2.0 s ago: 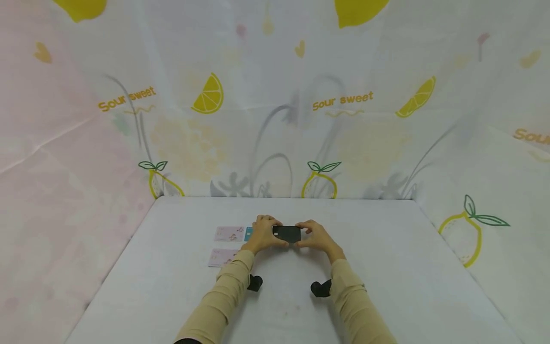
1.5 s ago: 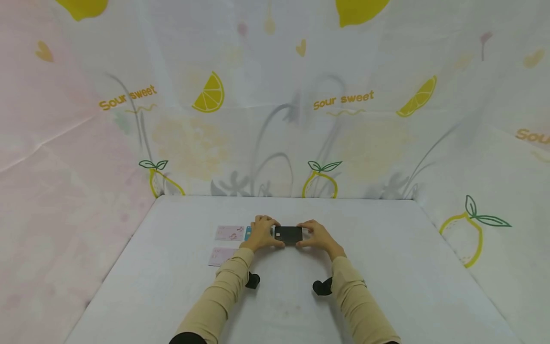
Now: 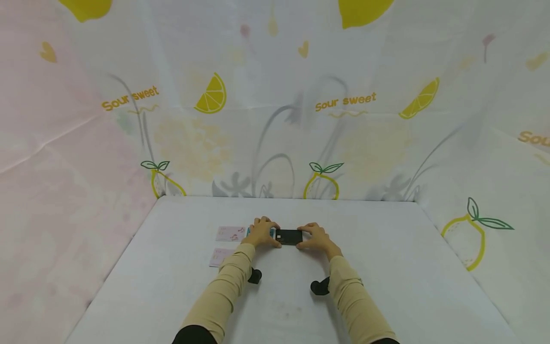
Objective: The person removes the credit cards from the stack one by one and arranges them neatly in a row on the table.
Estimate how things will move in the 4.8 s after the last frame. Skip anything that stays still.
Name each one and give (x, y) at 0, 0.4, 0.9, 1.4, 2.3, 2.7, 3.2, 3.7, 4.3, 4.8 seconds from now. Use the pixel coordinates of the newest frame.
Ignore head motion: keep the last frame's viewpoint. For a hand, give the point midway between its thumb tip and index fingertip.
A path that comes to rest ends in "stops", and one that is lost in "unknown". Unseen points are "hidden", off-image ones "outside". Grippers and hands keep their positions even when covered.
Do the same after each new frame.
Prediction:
left hand: (276, 238) (276, 239) (276, 239) (276, 238) (276, 239) (276, 239) (276, 236) (275, 236) (272, 239) (267, 244)

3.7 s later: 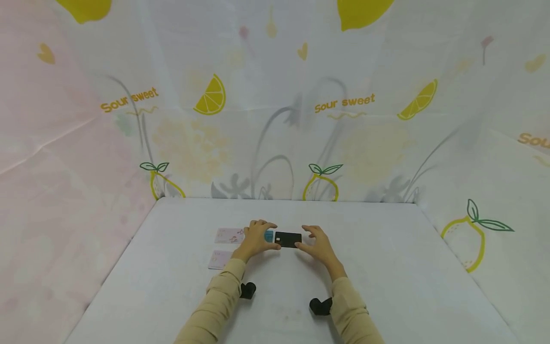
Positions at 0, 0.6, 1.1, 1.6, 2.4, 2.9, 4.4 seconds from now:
left hand: (274, 238) (271, 241) (266, 246) (254, 252) (235, 260) (232, 263) (225, 258)
right hand: (294, 236) (297, 240) (298, 244) (296, 248) (288, 254) (282, 256) (257, 254)

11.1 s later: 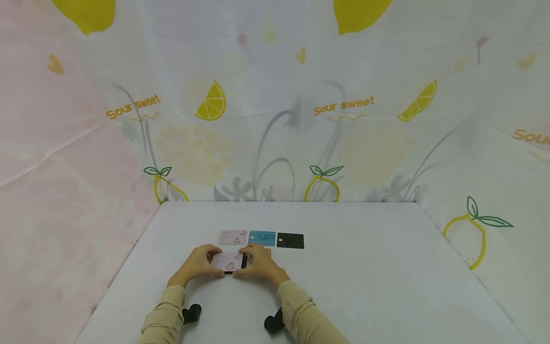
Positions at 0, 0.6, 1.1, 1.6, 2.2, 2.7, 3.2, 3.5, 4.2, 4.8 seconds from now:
pink floral credit card: (227, 261) (228, 261) (228, 261) (230, 260) (232, 258) (236, 259) (240, 258) (243, 258) (248, 257) (252, 258)
left hand: (217, 264) (216, 265) (217, 264) (218, 263) (220, 261) (224, 261) (229, 260) (232, 260) (236, 260) (242, 262)
right hand: (230, 264) (231, 263) (232, 263) (233, 262) (237, 261) (240, 259) (245, 259) (248, 259) (253, 259) (257, 260)

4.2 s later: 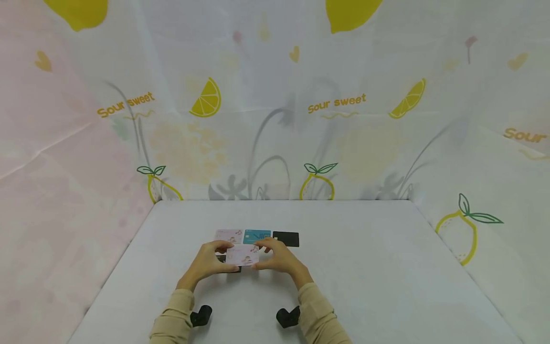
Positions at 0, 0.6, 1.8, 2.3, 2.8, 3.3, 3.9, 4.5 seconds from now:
pink floral credit card: (242, 255) (246, 256) (257, 255) (261, 256) (265, 256) (271, 255) (276, 255) (281, 255)
left hand: (230, 259) (235, 260) (246, 259) (250, 261) (254, 261) (259, 259) (265, 258) (269, 258)
right hand: (247, 258) (251, 258) (263, 257) (266, 258) (270, 260) (276, 258) (282, 257) (286, 258)

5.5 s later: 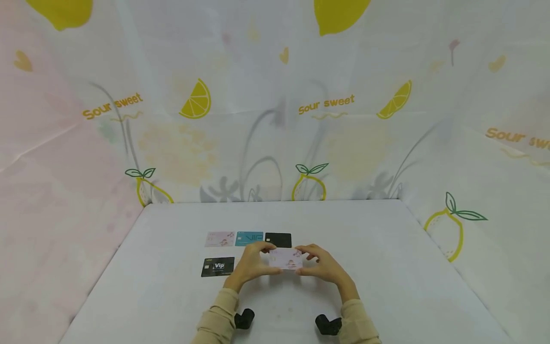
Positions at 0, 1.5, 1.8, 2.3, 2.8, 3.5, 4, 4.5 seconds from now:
pink floral credit card: (286, 258) (308, 255) (311, 256) (314, 254) (313, 249) (310, 239) stops
left hand: (274, 261) (295, 257) (299, 257) (302, 256) (302, 250) (300, 241) (298, 242) (295, 243)
right hand: (291, 261) (313, 257) (317, 257) (319, 255) (319, 249) (316, 240) stops

